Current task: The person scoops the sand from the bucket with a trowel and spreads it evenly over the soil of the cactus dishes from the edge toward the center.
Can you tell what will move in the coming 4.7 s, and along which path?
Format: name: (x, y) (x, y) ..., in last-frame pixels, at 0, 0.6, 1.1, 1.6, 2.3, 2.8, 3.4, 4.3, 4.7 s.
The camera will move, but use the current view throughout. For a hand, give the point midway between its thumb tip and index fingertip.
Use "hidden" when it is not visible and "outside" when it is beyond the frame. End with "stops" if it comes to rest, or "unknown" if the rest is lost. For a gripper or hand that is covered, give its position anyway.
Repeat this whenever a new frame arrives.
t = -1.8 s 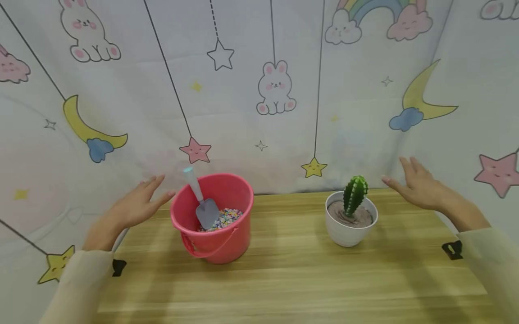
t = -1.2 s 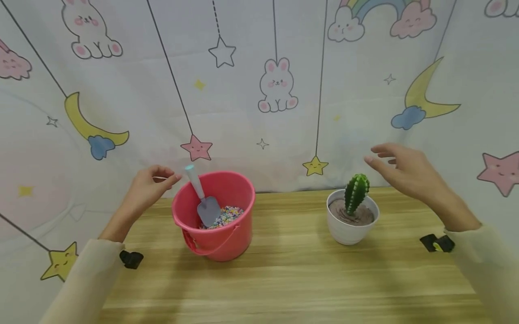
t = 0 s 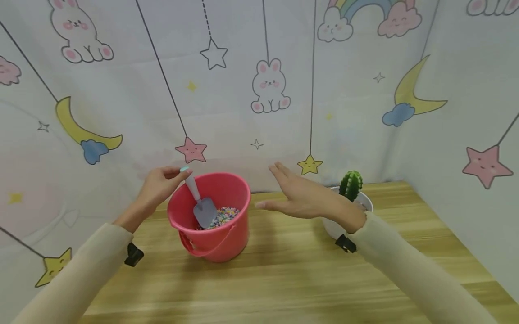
light blue plastic trowel: (200, 202) (199, 201) (200, 201) (200, 201) (203, 200) (206, 190) (219, 185) (218, 193) (217, 198)
left hand: (183, 170) (185, 170) (186, 174) (188, 177) (197, 175) (200, 166) (217, 158) (217, 173) (220, 178)
right hand: (259, 183) (233, 197) (231, 199) stops

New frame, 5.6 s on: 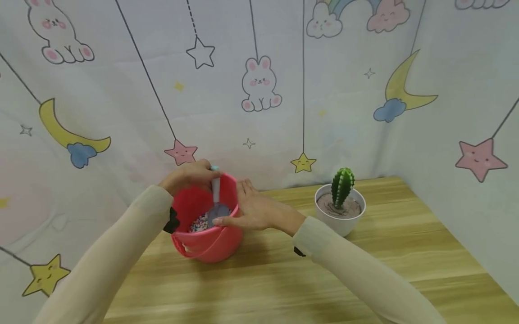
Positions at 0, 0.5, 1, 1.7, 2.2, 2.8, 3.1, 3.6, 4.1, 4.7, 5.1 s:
light blue plastic trowel: (217, 203) (223, 205) (222, 206) (212, 202) (207, 203) (204, 200) (203, 196) (201, 191) (200, 189) stops
left hand: (218, 179) (224, 182) (222, 181) (205, 174) (195, 176) (186, 175) (182, 173) (176, 169) (173, 169) (168, 169) (168, 169)
right hand: (220, 201) (221, 200) (220, 201) (221, 202) (222, 203) (222, 202) (222, 201) (223, 200) (223, 200) (224, 198) (236, 195)

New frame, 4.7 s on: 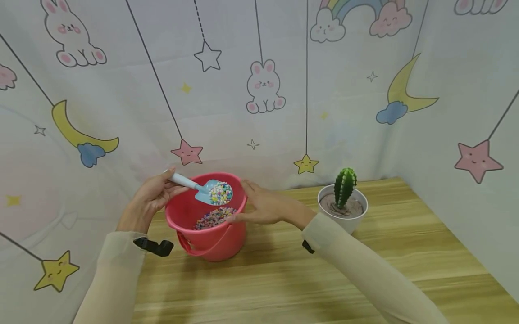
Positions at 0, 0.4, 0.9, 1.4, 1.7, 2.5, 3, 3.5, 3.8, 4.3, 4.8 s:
light blue plastic trowel: (203, 189) (203, 188) (207, 188) (210, 186) (215, 186) (227, 184) (237, 183) (244, 181) (249, 180) (260, 178) (271, 174)
left hand: (175, 169) (175, 169) (178, 168) (179, 166) (184, 165) (197, 164) (207, 163) (213, 161) (219, 161) (229, 159) (239, 156)
right hand: (229, 197) (241, 194) (267, 205) (310, 210) (334, 212) (352, 202) (344, 197) (337, 194) stops

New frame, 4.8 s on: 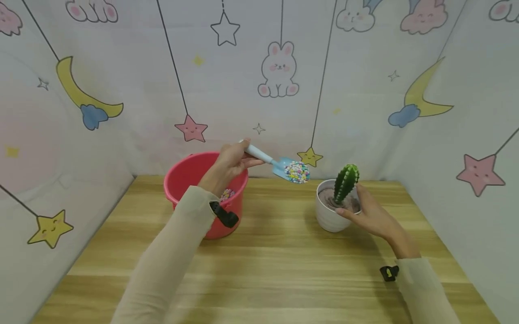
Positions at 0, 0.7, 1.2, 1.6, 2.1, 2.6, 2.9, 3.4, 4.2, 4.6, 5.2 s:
light blue plastic trowel: (277, 164) (291, 164) (300, 168) (301, 171) (303, 177) (305, 177) (305, 177) (305, 176) (305, 174) stops
left hand: (246, 142) (260, 141) (270, 146) (272, 149) (275, 155) (277, 154) (279, 153) (281, 152) (283, 150) stops

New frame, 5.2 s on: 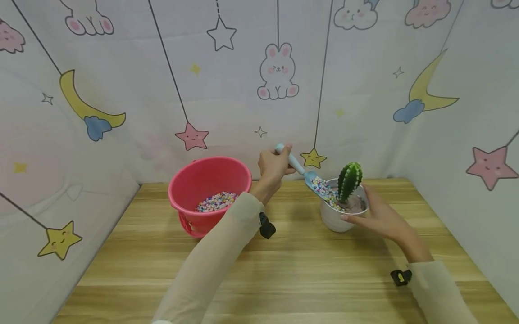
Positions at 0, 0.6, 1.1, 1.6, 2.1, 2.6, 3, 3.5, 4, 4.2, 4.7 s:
light blue plastic trowel: (306, 175) (305, 175) (304, 174) (306, 173) (306, 174) (308, 175) (312, 174) (315, 172) (301, 160) (291, 156) (265, 148)
left hand: (285, 150) (286, 149) (285, 148) (287, 146) (288, 145) (294, 146) (301, 143) (305, 140) (282, 129) (269, 124) (236, 118)
right hand: (343, 197) (343, 196) (347, 195) (343, 195) (345, 196) (343, 197) (344, 197) (344, 196) (349, 191) (360, 180) (355, 168)

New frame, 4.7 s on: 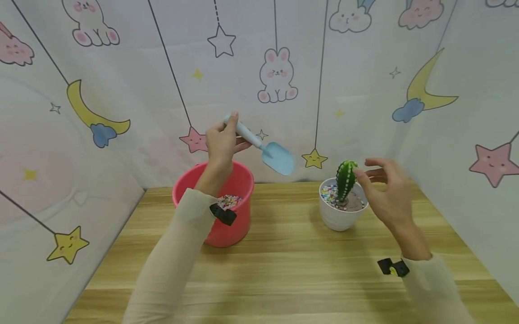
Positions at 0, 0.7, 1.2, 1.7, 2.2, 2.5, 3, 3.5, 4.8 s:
light blue plastic trowel: (265, 149) (222, 153) (212, 161) (208, 171) (210, 175) (218, 176) (221, 182) (221, 187) (225, 193)
left hand: (237, 121) (198, 126) (195, 131) (203, 143) (210, 145) (216, 149) (220, 159) (221, 162) (221, 169)
right hand: (354, 167) (304, 173) (264, 184) (237, 184) (229, 186) stops

